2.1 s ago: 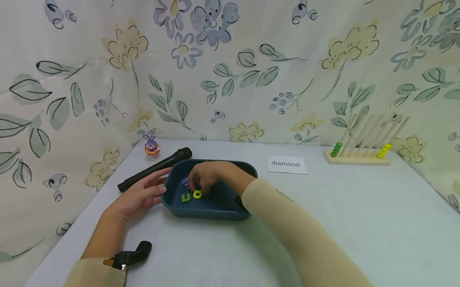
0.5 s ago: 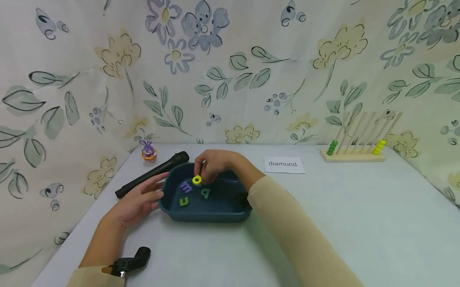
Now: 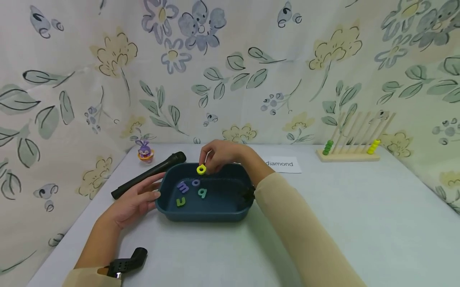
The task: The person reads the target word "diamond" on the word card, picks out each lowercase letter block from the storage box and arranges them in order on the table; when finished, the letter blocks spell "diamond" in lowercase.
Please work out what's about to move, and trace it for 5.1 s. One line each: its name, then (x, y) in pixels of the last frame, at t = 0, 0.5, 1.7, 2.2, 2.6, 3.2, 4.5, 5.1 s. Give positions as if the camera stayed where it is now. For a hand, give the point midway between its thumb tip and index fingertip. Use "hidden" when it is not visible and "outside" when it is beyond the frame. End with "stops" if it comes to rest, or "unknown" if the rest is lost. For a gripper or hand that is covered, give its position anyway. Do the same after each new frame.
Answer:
yellow letter a block: (201, 169) (209, 164) (230, 158) (248, 162) (259, 163) (273, 169) (284, 190) (281, 195)
right hand: (203, 169) (211, 164) (231, 158) (250, 163) (261, 165) (274, 170) (286, 193) (284, 197)

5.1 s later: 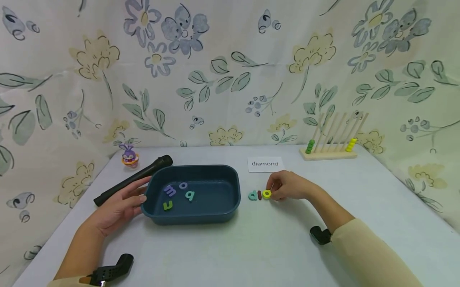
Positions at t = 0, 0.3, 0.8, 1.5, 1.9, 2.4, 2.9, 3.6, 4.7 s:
right hand: (270, 196) (270, 198) (269, 197) (270, 197) (268, 188) (253, 167) (231, 164) (198, 159) (176, 178)

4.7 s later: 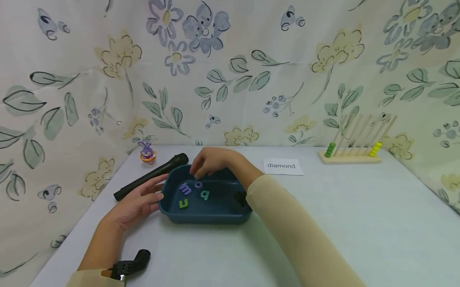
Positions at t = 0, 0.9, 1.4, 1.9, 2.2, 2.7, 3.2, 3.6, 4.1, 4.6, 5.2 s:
purple letter m block: (185, 189) (185, 189) (185, 190) (186, 191) (185, 191) (187, 193) (187, 193) (187, 187) (188, 179) (195, 174) (206, 167)
right hand: (192, 177) (187, 187) (184, 190) (185, 193) (184, 193) (187, 193) (190, 193) (191, 188) (192, 179) (199, 174) (210, 167)

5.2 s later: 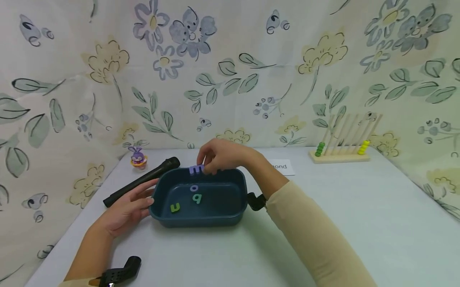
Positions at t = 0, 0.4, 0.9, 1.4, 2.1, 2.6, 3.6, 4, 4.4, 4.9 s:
purple letter m block: (196, 170) (205, 167) (218, 164) (230, 162) (256, 168) (272, 177) (287, 193) (288, 197) stops
right hand: (201, 170) (208, 168) (221, 165) (234, 164) (260, 170) (277, 180) (290, 197) stops

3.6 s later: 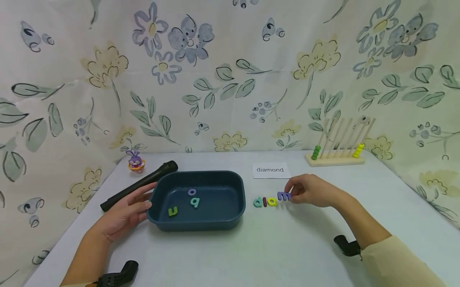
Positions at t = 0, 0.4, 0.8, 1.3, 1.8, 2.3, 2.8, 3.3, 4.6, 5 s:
right hand: (287, 200) (289, 203) (288, 203) (288, 203) (288, 203) (286, 199) (282, 191) (267, 180) (215, 162) (202, 164)

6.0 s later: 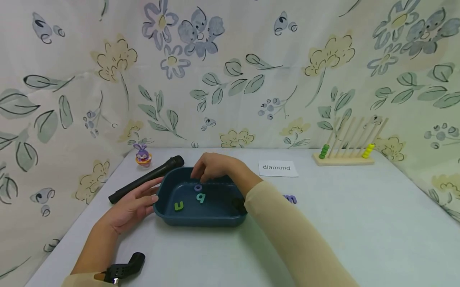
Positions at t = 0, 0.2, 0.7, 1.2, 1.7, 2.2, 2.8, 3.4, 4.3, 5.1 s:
purple letter o block: (198, 187) (198, 188) (196, 191) (196, 193) (197, 194) (196, 193) (195, 194) (195, 194) (194, 189) (198, 173)
right hand: (195, 181) (193, 187) (194, 189) (196, 192) (195, 193) (194, 194) (195, 195) (194, 196) (194, 192) (199, 175)

